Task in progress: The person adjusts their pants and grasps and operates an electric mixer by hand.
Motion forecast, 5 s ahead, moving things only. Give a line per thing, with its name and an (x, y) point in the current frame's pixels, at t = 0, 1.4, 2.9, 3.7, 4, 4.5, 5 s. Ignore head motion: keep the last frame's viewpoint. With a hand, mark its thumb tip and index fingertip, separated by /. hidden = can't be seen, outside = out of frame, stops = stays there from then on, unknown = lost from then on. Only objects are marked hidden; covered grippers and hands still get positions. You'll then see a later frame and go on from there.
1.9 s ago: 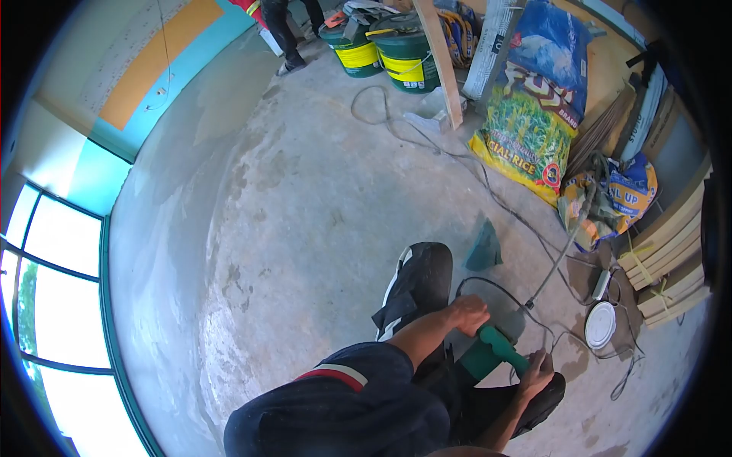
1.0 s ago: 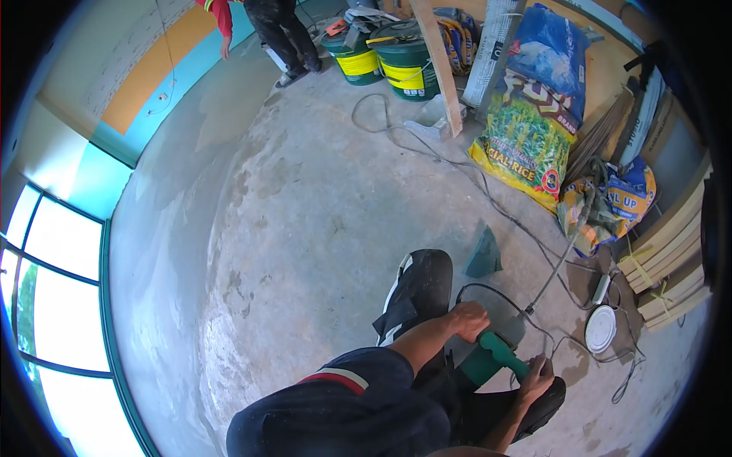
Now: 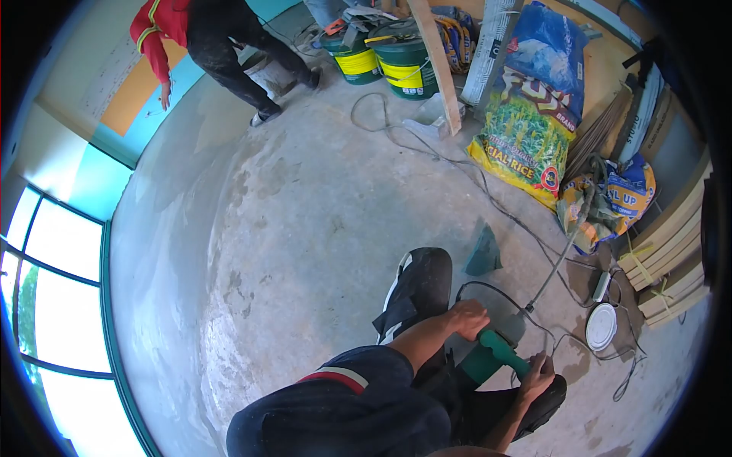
green electric paddle mixer: (499, 342) (499, 342) (499, 346) (509, 346) stops
left hand: (476, 331)/(476, 324) (479, 330)/(478, 324) (472, 336)/(471, 328) (484, 338)/(481, 330) (486, 341)/(484, 332) (495, 348)/(491, 337) (487, 353)/(485, 339)

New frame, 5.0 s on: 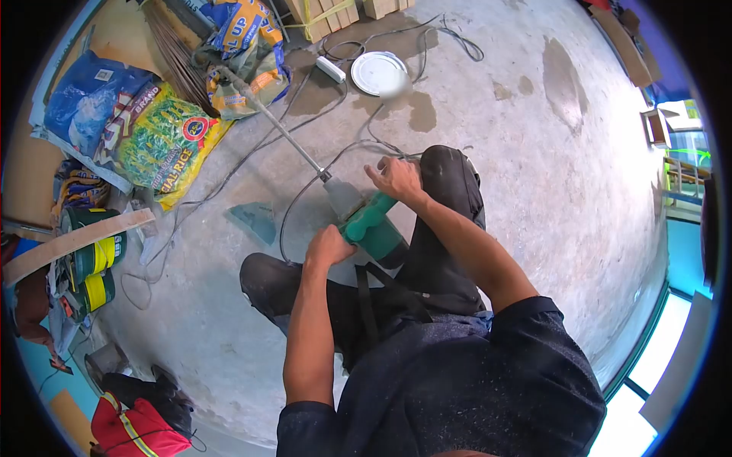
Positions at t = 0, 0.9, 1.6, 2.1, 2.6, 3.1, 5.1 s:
right hand: (367, 171)/(383, 169) (382, 171)/(390, 169) stops

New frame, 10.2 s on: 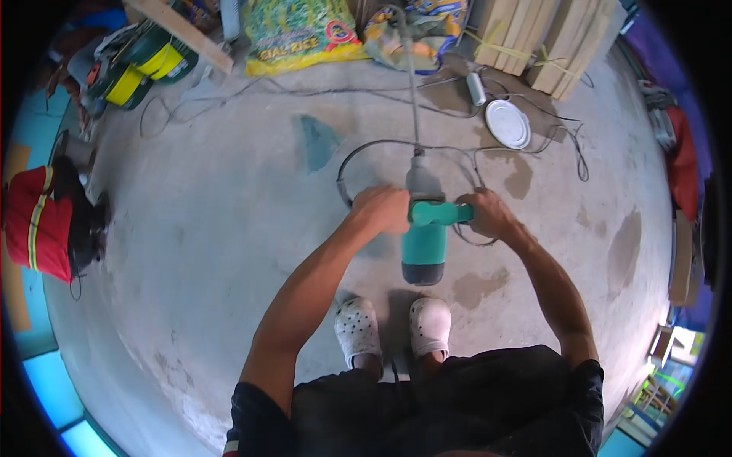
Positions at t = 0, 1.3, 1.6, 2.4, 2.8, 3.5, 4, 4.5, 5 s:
right hand: (469, 211)/(460, 204) (473, 216)/(460, 208) (468, 215)/(460, 210) (466, 213)/(461, 205) (460, 228)/(459, 145) (460, 223)/(454, 203) (462, 212)/(458, 198) stops

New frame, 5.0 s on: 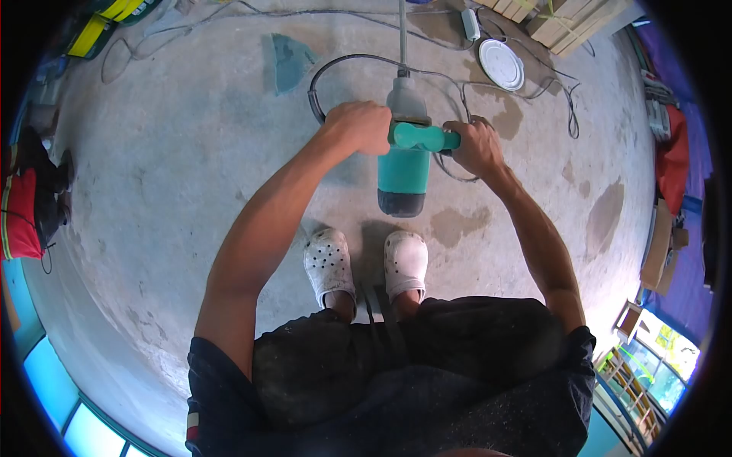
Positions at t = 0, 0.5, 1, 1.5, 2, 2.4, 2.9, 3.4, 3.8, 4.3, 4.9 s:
left hand: (369, 142)/(370, 135) (372, 141)/(369, 132) (374, 141)/(373, 131) (379, 138)/(370, 132) (380, 139)/(372, 131) (377, 140)/(372, 132) (377, 139)/(369, 131) (380, 141)/(371, 131) (384, 145)/(375, 136) (368, 146)/(369, 140) (371, 145)/(370, 138)

